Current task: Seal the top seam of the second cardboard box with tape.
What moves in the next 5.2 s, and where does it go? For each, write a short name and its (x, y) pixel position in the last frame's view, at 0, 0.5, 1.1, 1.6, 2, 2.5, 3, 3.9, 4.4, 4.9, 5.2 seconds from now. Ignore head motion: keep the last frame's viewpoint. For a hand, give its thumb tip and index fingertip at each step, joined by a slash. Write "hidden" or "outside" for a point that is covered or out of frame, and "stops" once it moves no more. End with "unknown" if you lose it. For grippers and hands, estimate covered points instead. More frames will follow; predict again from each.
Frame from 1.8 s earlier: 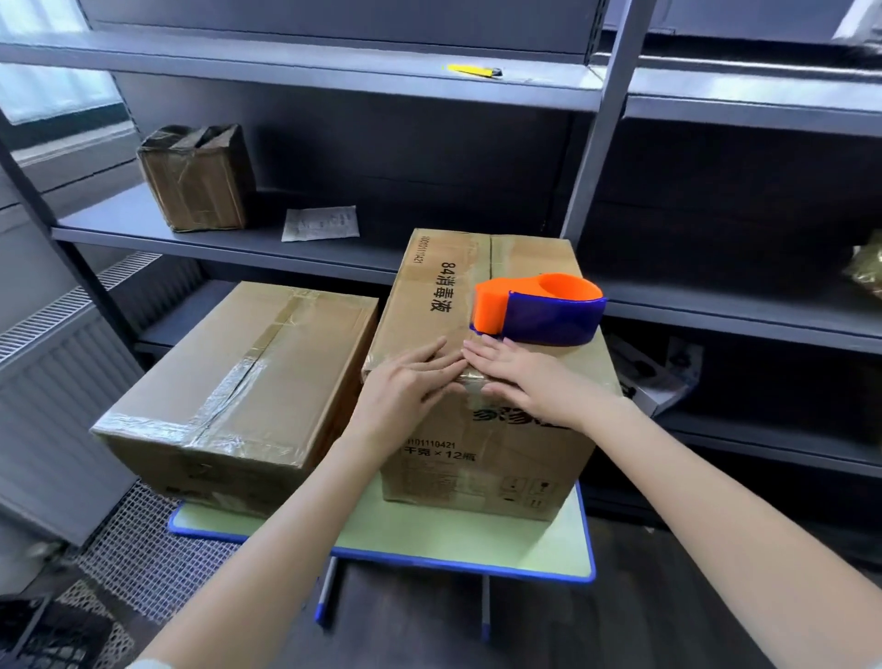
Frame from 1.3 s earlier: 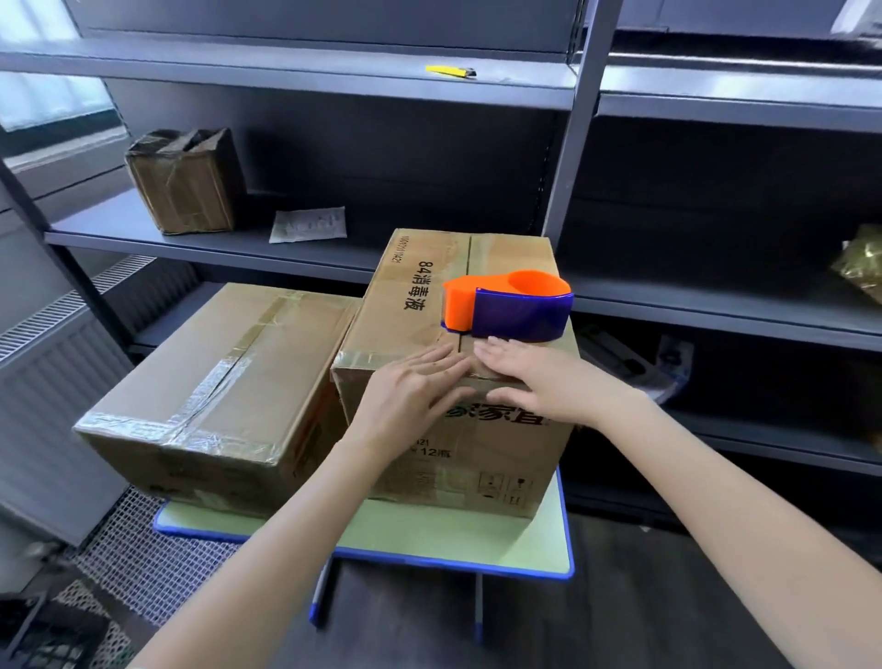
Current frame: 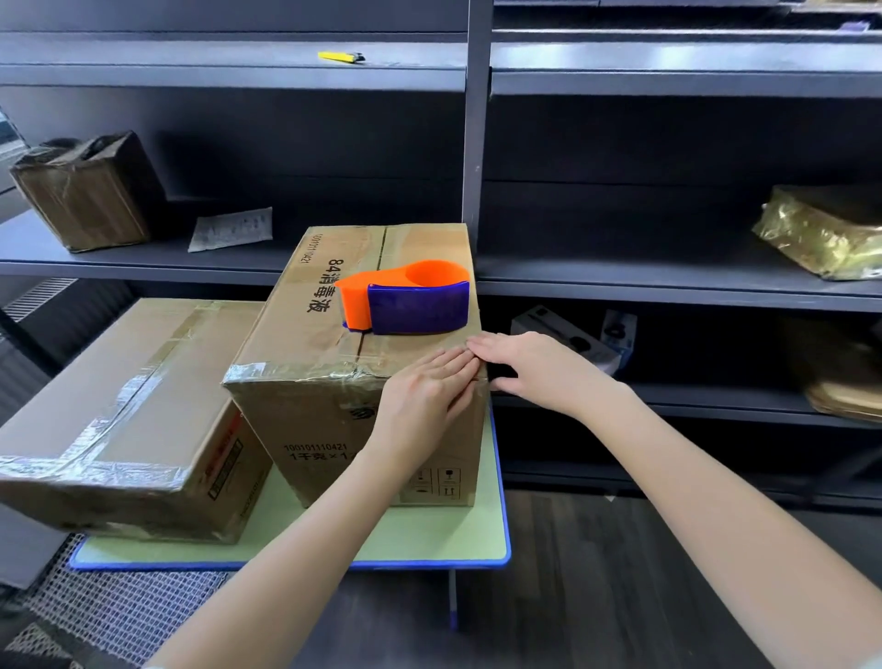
large cardboard box with Chinese print: (369, 361) (369, 361) (369, 361) (369, 361) (369, 361) (376, 371) (390, 390) (382, 417) (385, 421) (412, 401) (417, 399)
left hand: (472, 377)/(476, 360) (482, 387)/(474, 362) (465, 386)/(475, 362) (465, 385)/(475, 360) (334, 357)/(352, 340) (277, 370)/(278, 355) (325, 426)/(333, 448) (408, 458)/(404, 414) (301, 398)/(313, 349) (289, 371)/(305, 340) (268, 373)/(284, 346)
right hand: (487, 379)/(461, 332) (474, 380)/(459, 339) (472, 384)/(457, 345) (476, 397)/(461, 332) (402, 377)/(387, 343) (332, 399)/(325, 383) (368, 390)/(380, 372) (464, 479)/(424, 384) (354, 458)/(379, 375) (422, 415)/(411, 357) (237, 464)/(304, 378)

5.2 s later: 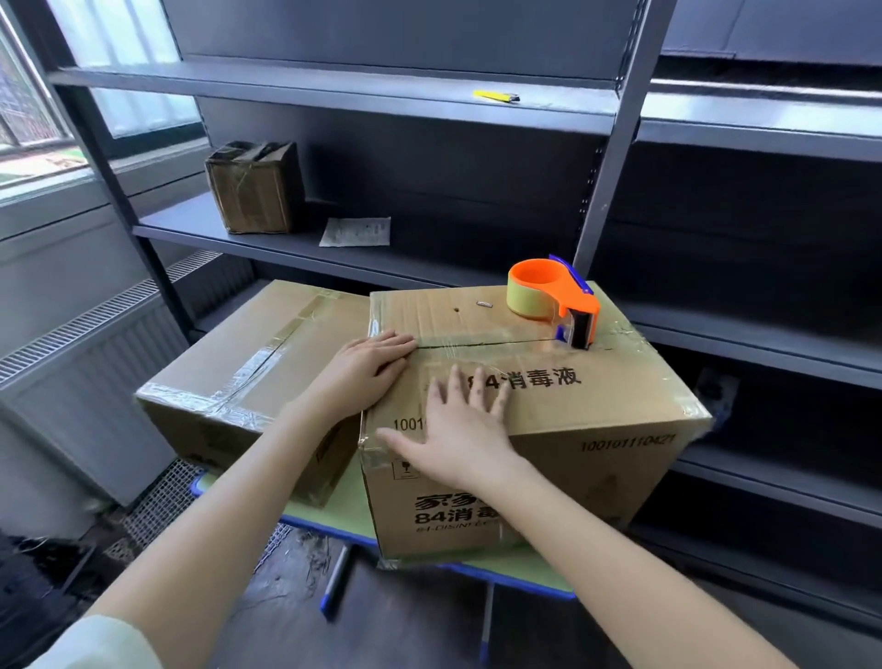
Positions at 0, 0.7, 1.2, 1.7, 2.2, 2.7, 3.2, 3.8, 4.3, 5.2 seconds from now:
large cardboard box with Chinese print: (521, 411) (490, 402) stops
orange and blue tape dispenser: (554, 298) (554, 298) (554, 298) (554, 298) (490, 256) (561, 277) (539, 321) (503, 329) (439, 367) (430, 377)
left hand: (403, 359)/(417, 339) (428, 388)/(436, 360) (506, 429)/(505, 388) (462, 301)/(462, 288) (471, 264)/(468, 276) (530, 294)/(542, 305) (470, 325)/(500, 315) (456, 306)/(459, 320) (378, 351)/(371, 359) (364, 351)/(343, 359)
right hand: (380, 430)/(434, 370) (441, 464)/(430, 379) (565, 432)/(517, 394) (500, 360)/(501, 354) (511, 356)/(503, 356) (542, 320)/(575, 236) (563, 346)/(548, 264) (536, 346)/(514, 262) (478, 335)/(423, 279) (469, 351)/(409, 289)

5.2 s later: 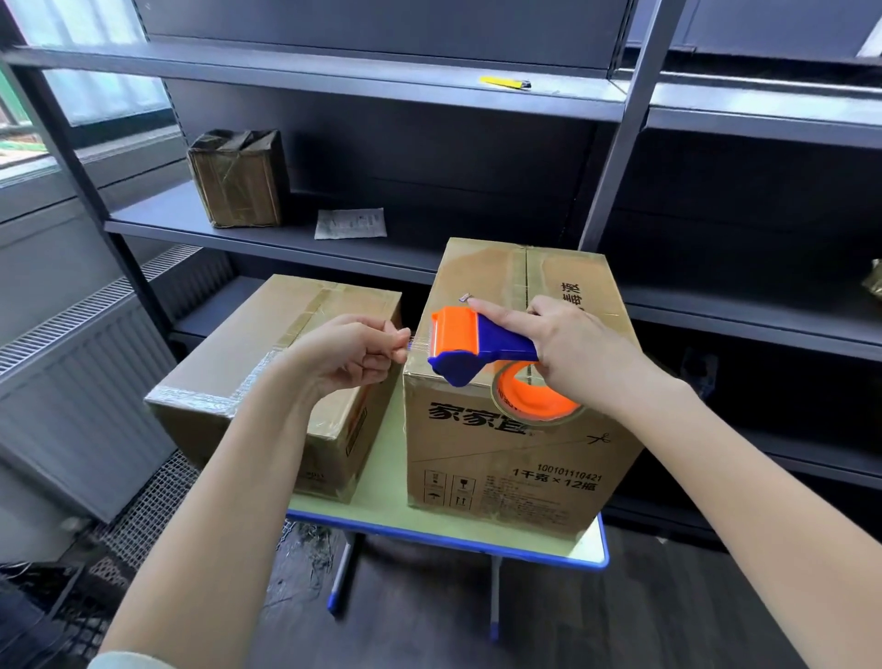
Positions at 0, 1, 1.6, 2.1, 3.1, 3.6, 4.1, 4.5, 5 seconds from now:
orange and blue tape dispenser: (503, 359) (624, 370) (629, 372) (627, 370) (625, 375) (628, 375) (623, 374) (612, 369) (695, 379)
left hand: (413, 338)/(396, 347) (365, 344)/(358, 360) (407, 387)/(402, 411) (412, 386)/(401, 422) (475, 383)/(476, 365) (546, 392)/(532, 364) (561, 407)/(531, 362) (539, 393)/(522, 363) (539, 388)/(511, 352)
right hand: (523, 333)/(469, 273) (637, 343)/(577, 290) (637, 346)/(581, 294) (634, 347)/(581, 294) (624, 348)/(581, 297) (631, 344)/(584, 293) (630, 338)/(577, 295) (618, 328)/(569, 287) (690, 353)/(646, 299)

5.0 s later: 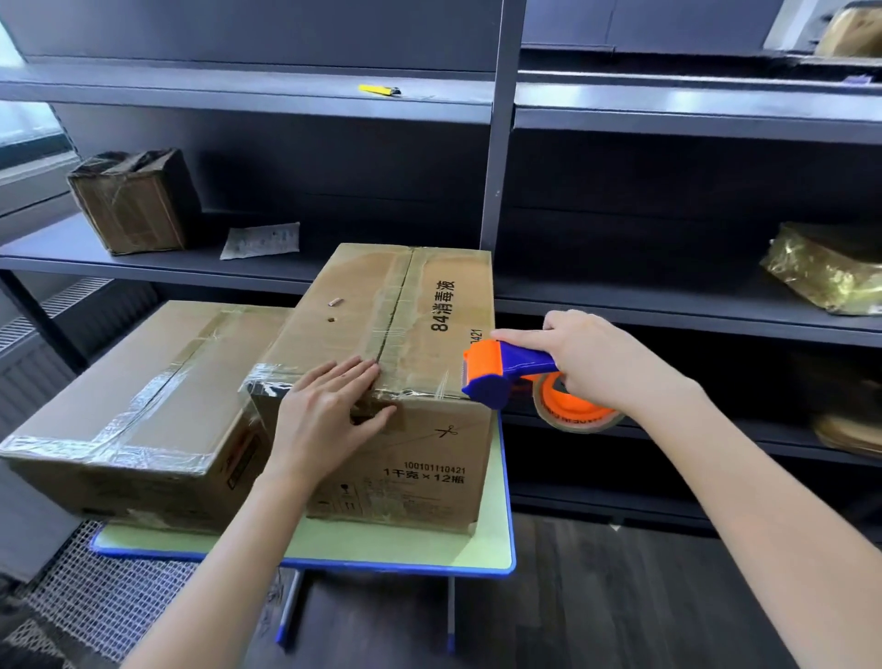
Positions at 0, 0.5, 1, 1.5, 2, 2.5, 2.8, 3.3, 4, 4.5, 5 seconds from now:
orange and blue tape dispenser: (539, 379) (536, 385) (570, 391) (573, 406) (590, 421) (557, 408) (540, 354) (452, 319) (440, 336) stops
left hand: (393, 403)/(373, 366) (456, 407)/(438, 373) (440, 399)/(424, 368) (440, 406)/(425, 368) (477, 405)/(485, 377) (473, 387)/(479, 371) (483, 392)/(483, 373) (372, 379)/(380, 368) (214, 382)/(225, 360) (207, 398)/(235, 394) (232, 418)/(242, 426)
right hand: (538, 353)/(485, 302) (545, 355)/(490, 311) (586, 367)/(526, 318) (591, 374)/(526, 339) (570, 380)/(520, 375) (570, 378)/(528, 340) (530, 366)/(525, 301) (441, 365)/(429, 293) (300, 377)/(285, 353) (258, 376)/(246, 357) (245, 376)/(237, 358)

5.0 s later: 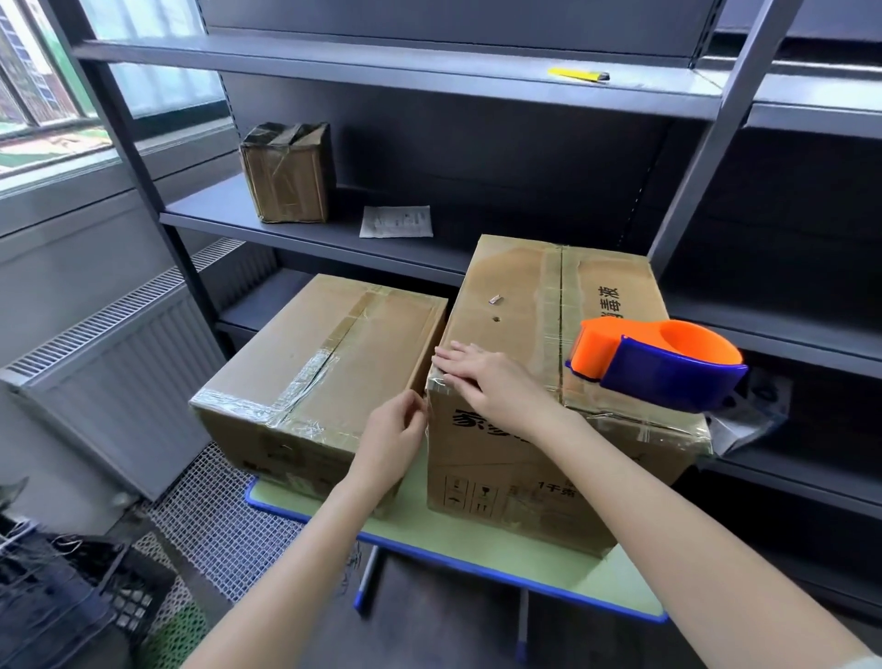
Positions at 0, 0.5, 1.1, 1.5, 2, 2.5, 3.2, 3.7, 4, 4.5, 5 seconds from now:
left hand: (416, 411)/(428, 422) (429, 379)/(425, 406) (428, 383)/(428, 403) (470, 385)/(470, 366) (506, 396)/(500, 379) (583, 412)/(580, 397) (666, 430)/(661, 413) (705, 437)/(703, 421) (719, 457)/(695, 422) (691, 439)/(693, 421) (635, 452)/(680, 414)
right hand: (446, 373)/(431, 351) (445, 379)/(431, 353) (444, 378)/(422, 350) (487, 394)/(475, 345) (527, 408)/(515, 353) (613, 417)/(583, 381) (710, 417)/(682, 397) (716, 429)/(683, 398) (702, 437)/(676, 397) (697, 434)/(678, 408) (698, 428)/(677, 401)

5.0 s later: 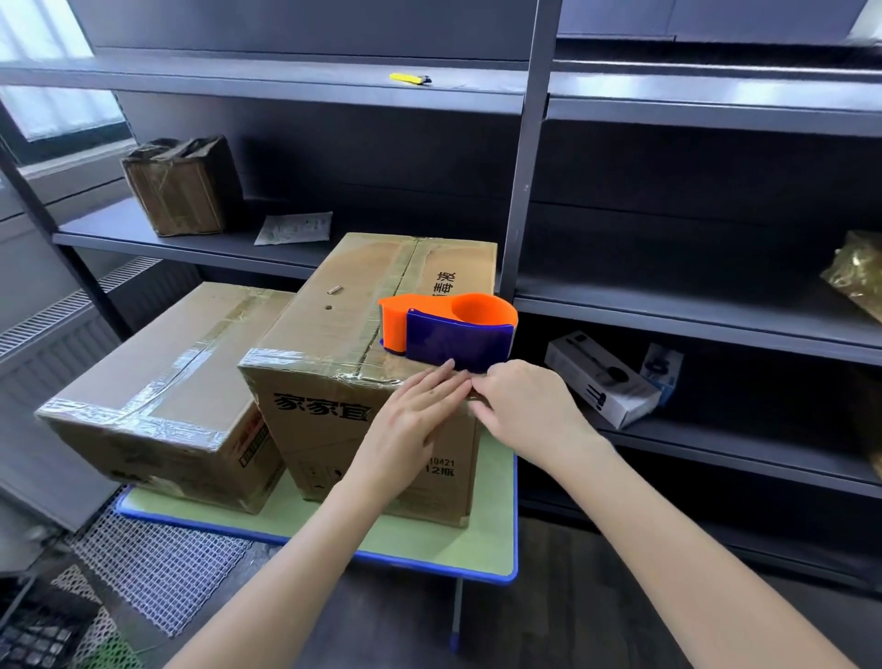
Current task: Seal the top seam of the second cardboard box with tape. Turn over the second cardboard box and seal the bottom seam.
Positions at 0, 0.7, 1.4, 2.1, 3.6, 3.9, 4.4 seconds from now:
large cardboard box with Chinese print: (382, 372) (382, 372) (382, 372) (382, 372) (405, 362) (430, 363) (471, 372)
orange and blue tape dispenser: (448, 330) (448, 330) (456, 329) (301, 291) (190, 377) stops
left hand: (427, 416)/(464, 378) (338, 377)/(345, 364) (396, 365)/(403, 359) (296, 318)/(301, 312) (288, 397)/(296, 383) (329, 392)/(333, 399) (353, 385)/(345, 409)
right hand: (462, 386)/(458, 366) (379, 385)/(355, 359) (441, 332)/(452, 301) (298, 307)/(311, 261) (283, 371)/(317, 353) (331, 349)/(357, 321) (426, 302)/(463, 281)

